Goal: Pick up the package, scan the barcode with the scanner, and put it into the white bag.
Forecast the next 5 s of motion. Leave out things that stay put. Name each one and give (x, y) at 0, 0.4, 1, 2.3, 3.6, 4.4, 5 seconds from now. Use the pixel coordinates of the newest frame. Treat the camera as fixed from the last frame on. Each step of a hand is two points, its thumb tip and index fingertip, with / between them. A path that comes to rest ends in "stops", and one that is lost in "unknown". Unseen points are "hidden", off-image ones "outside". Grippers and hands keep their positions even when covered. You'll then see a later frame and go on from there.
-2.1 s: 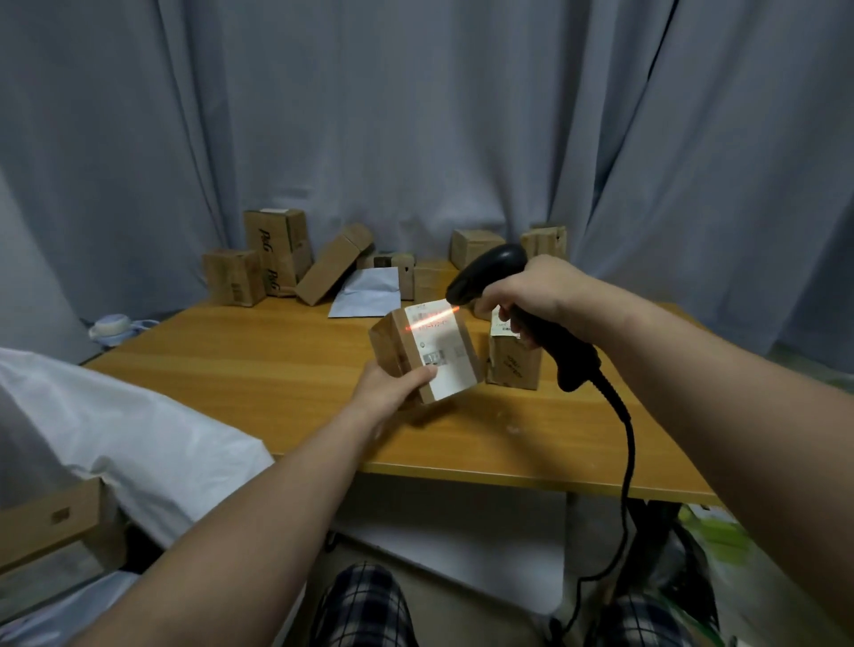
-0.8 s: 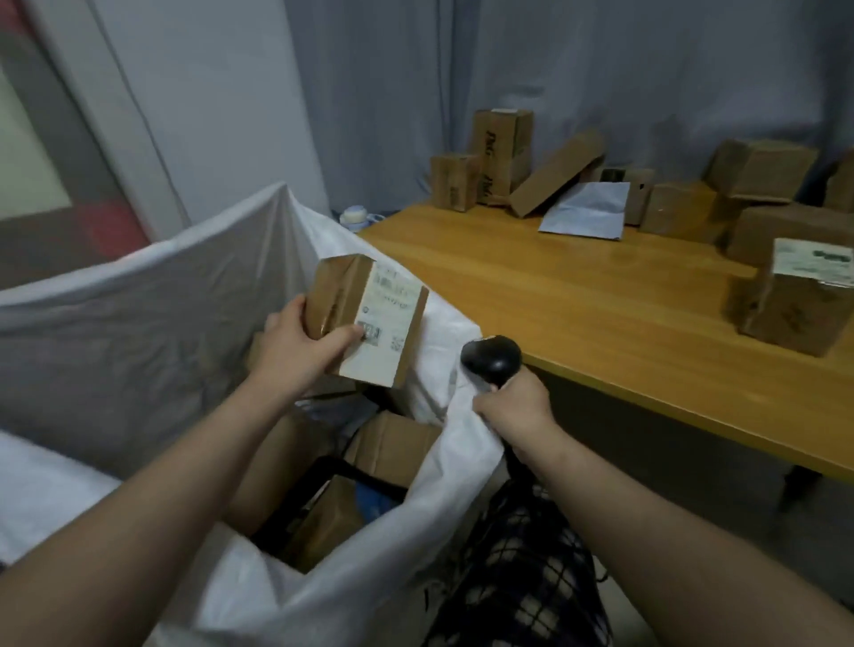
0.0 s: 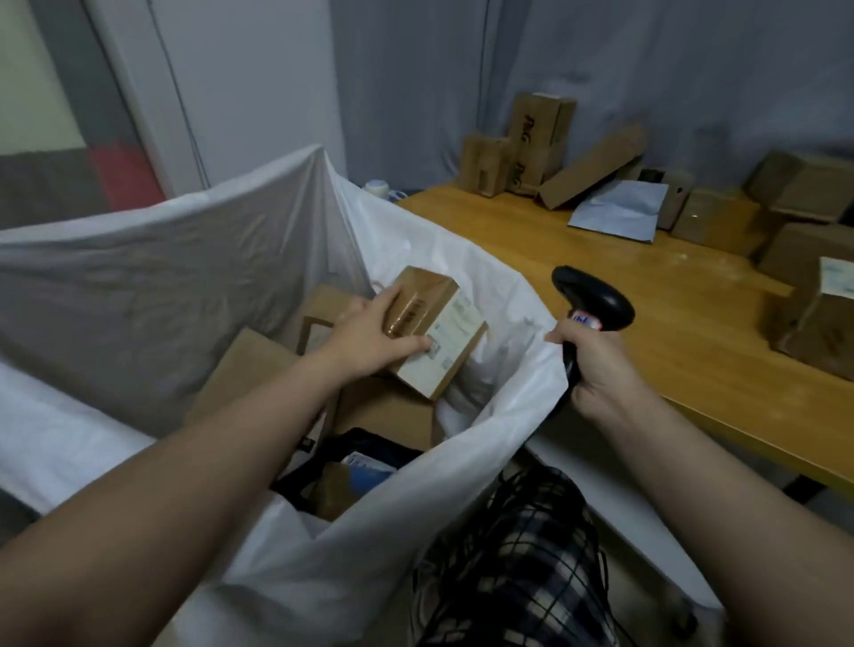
black barcode scanner: (587, 320) (585, 345) (615, 357) outside outside outside outside
small cardboard box with white label: (430, 330) (384, 409) (445, 438) hidden hidden hidden hidden
small cardboard box with 122-122-007 label: (818, 317) (818, 317) (818, 317) (829, 332) (780, 321) stops
large white bag: (274, 400) (275, 402) (403, 336) stops
left hand: (431, 339)/(398, 282) (389, 422)/(384, 350) (490, 347)/(473, 316) (850, 324)/outside (804, 332)/(787, 253) (820, 331)/(801, 249) (814, 329)/(791, 249)
right hand: (546, 338)/(551, 325) (554, 370)/(561, 358) (585, 361)/(585, 358) outside outside outside outside

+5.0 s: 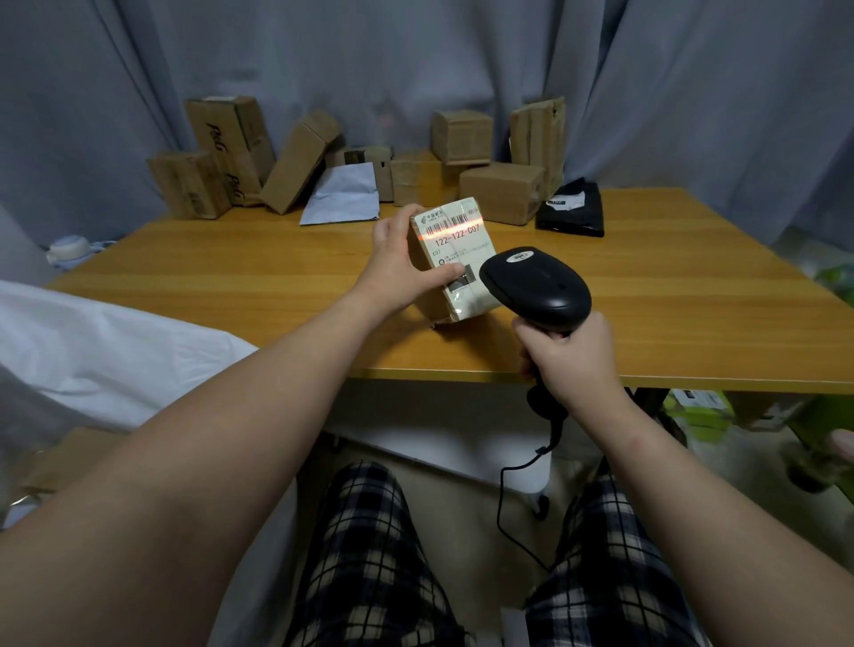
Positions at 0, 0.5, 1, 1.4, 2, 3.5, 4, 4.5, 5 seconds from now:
black barcode scanner: (540, 310) (538, 315) (553, 312) (557, 274) (559, 282) (297, 379) (470, 289) (631, 253) (621, 249)
small cardboard box with 122-122-007 label: (452, 261) (450, 262) (456, 261) (432, 248) (414, 235) (106, 509) hidden hidden hidden
left hand: (458, 266)/(422, 205) (457, 264)/(420, 203) (467, 263)/(418, 209) (442, 256)/(408, 195) (428, 244)/(396, 183) (176, 440)/(111, 447) (378, 288)/(368, 263) (545, 240)/(543, 219) (553, 210)/(557, 216)
right hand: (516, 322)/(525, 345) (513, 327)/(520, 348) (527, 327)/(535, 348) (526, 286)/(537, 308) (531, 297)/(540, 318) (274, 397)/(293, 401) (439, 281)/(445, 289) (615, 229)/(603, 246) (609, 234)/(606, 247)

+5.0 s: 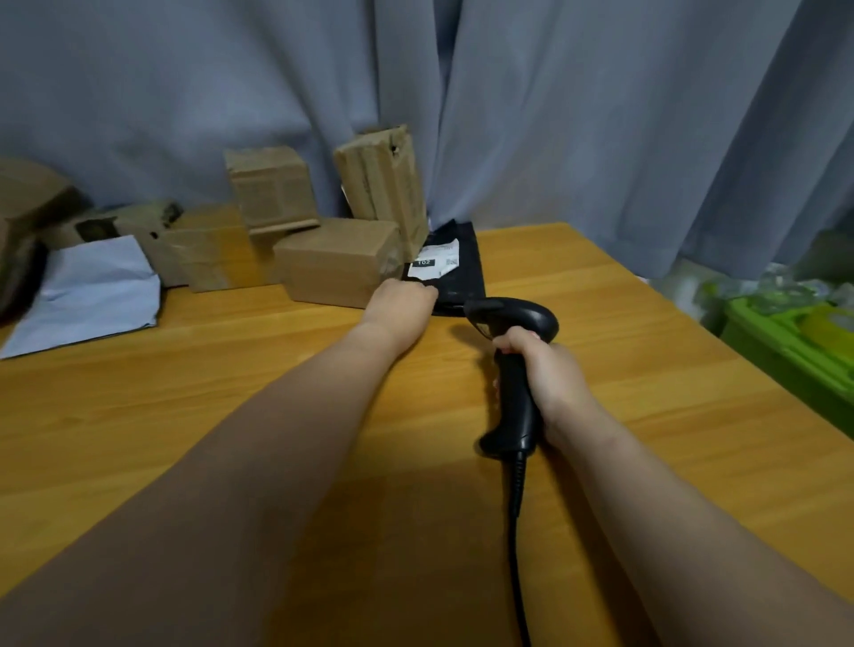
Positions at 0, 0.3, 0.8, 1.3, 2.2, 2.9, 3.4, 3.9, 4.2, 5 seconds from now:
black barcode scanner: (514, 363) (518, 379) (443, 522) (427, 548) (381, 560) (438, 579) (321, 559) outside outside hidden
black plastic mailer with white label: (447, 268) (430, 324) (365, 529) (327, 609) (287, 583) (304, 616) (134, 629) outside outside hidden
long taped cardboard box with 010 label: (383, 187) (383, 187) (383, 187) (335, 377) (101, 466) stops
left hand: (414, 292)/(424, 293) (365, 365)/(392, 362) (302, 631)/(307, 591) (348, 581)/(301, 386) (206, 565)/(159, 621) outside/(244, 612) (82, 606)/(115, 550) outside outside/(14, 544) unknown
right hand: (493, 341)/(492, 359) (498, 350)/(497, 367) (378, 507)/(402, 494) (370, 547)/(389, 517) (357, 597)/(360, 579) (345, 620)/(390, 548) (237, 628)/(311, 509) outside outside unknown

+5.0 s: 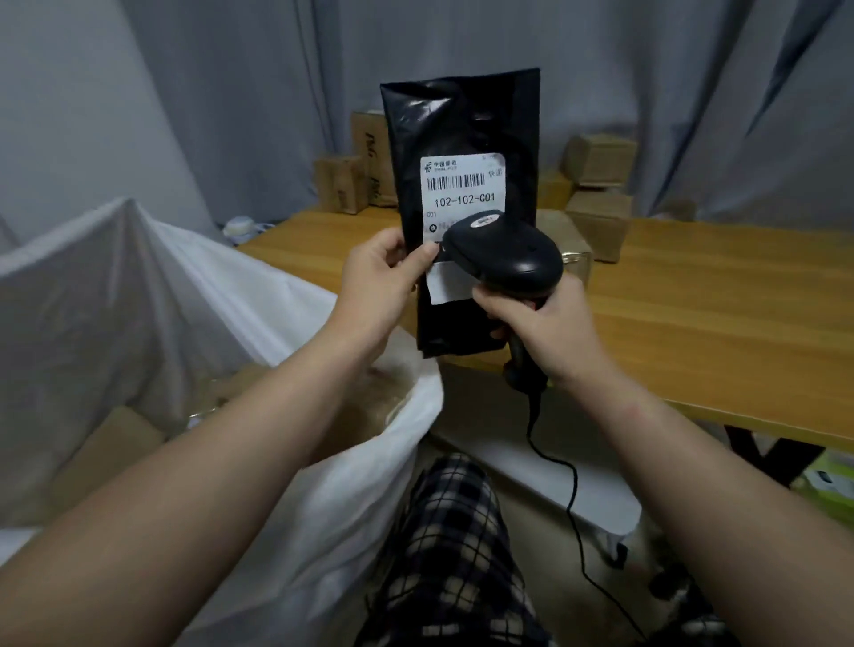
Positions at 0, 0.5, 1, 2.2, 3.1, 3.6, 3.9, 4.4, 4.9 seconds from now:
black barcode scanner: (512, 277) (402, 334) (327, 344) (673, 321) (710, 278) (641, 318) (632, 323) (629, 329) (606, 302)
black plastic mailer with white label: (463, 211) (195, 336) (200, 415) (305, 357) stops
long taped cardboard box with 010 label: (566, 245) (566, 245) (566, 245) (563, 240) (577, 331) (548, 303) (528, 266) (522, 262) (511, 253)
left hand: (430, 246)/(436, 236) (184, 313)/(196, 309) (215, 365)/(206, 362) (583, 276)/(569, 240) (559, 274)/(562, 272) (563, 245)/(518, 240) (549, 243)/(539, 201) (537, 208)/(529, 197) (512, 206)/(501, 182)
right hand: (470, 293)/(483, 280) (365, 342)/(377, 342) (286, 352)/(300, 349) (667, 300)/(661, 313) (677, 271)/(687, 262) (616, 313)/(619, 312) (597, 321)/(621, 352) (600, 332)/(628, 367) (571, 305)/(583, 332)

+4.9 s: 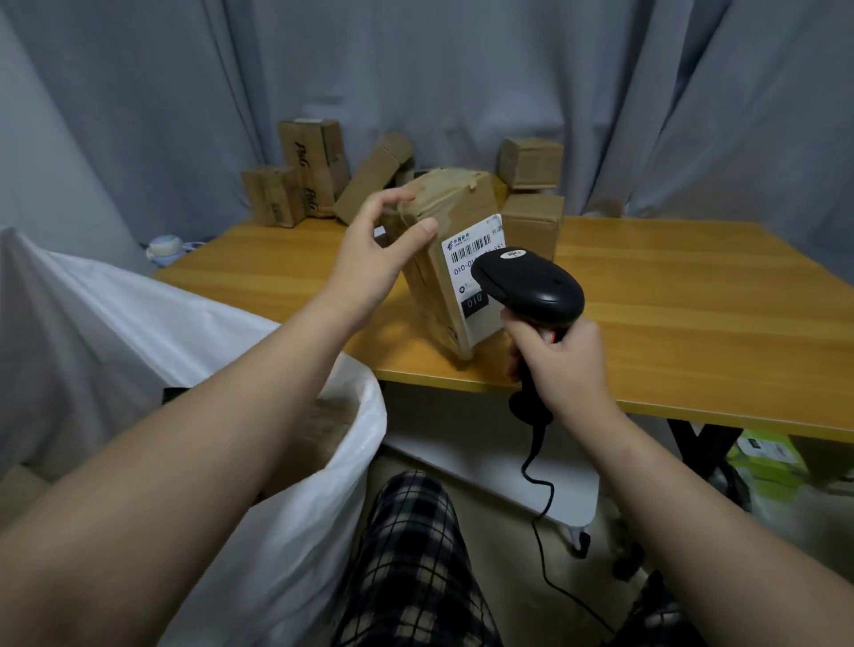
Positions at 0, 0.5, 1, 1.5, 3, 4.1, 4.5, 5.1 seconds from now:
black barcode scanner: (532, 311) (232, 336) (281, 335) (547, 278) (593, 293) (602, 297) (565, 286) (563, 291)
long taped cardboard box with 010 label: (451, 260) (130, 311) (137, 396) stops
brown cardboard box with barcode label: (532, 224) (532, 224) (532, 224) (532, 224) (516, 269) (515, 264) (481, 260) (480, 260)
left hand: (433, 219)/(420, 194) (58, 306)/outside (208, 335)/(183, 302) (431, 271)/(426, 250) (531, 280)/(500, 230) (516, 276)/(474, 225) (490, 272)/(441, 245) (489, 273)/(443, 246)
right hand: (501, 316)/(513, 344) (201, 355)/(247, 368) (247, 334)/(264, 348) (539, 254)/(525, 273) (592, 273)/(585, 287) (587, 279)/(586, 296) (545, 290)/(569, 323) (540, 296)/(571, 328)

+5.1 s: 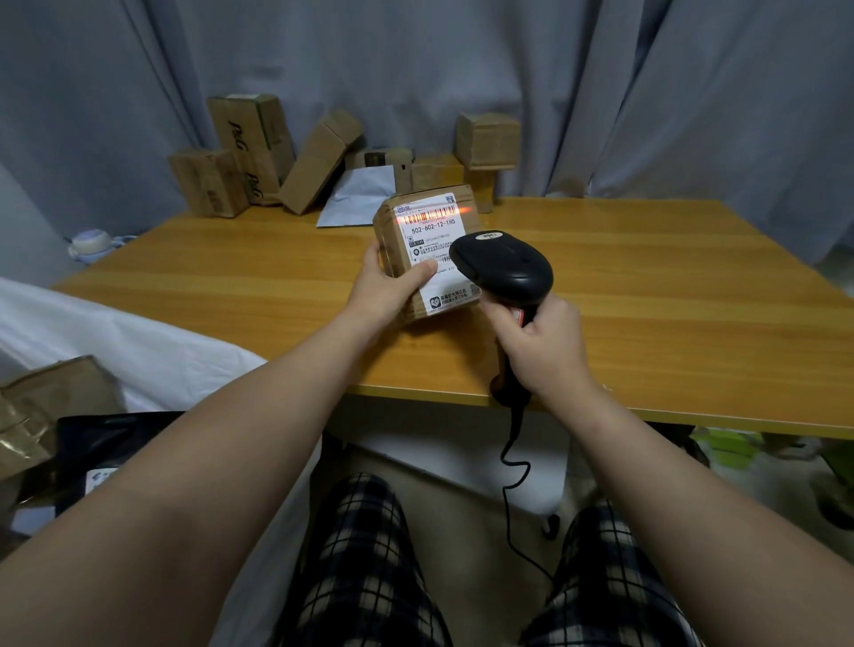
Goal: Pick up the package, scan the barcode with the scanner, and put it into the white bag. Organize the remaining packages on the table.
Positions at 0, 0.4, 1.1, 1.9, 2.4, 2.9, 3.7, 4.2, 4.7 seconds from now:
black barcode scanner: (507, 291) (510, 293) (501, 300) (273, 379) (253, 339) (273, 380) (374, 320) (481, 281) (481, 259)
brown cardboard box with barcode label: (428, 252) (428, 252) (419, 250) outside outside (108, 464) hidden hidden hidden
large white bag: (127, 434) (127, 434) (127, 434) outside outside outside (87, 488) stops
left hand: (434, 268)/(386, 238) (433, 267)/(383, 240) (436, 261)/(372, 231) outside outside (106, 481)/(68, 377) (250, 336)/(243, 306) (396, 271)/(389, 258) (407, 242)/(400, 239)
right hand: (482, 298)/(518, 332) (490, 303)/(525, 337) (481, 311)/(514, 344) (259, 421)/(261, 407) (209, 366)/(224, 349) (242, 398)/(253, 383) (350, 295)/(351, 319) (458, 257)/(462, 275) (459, 241)/(494, 280)

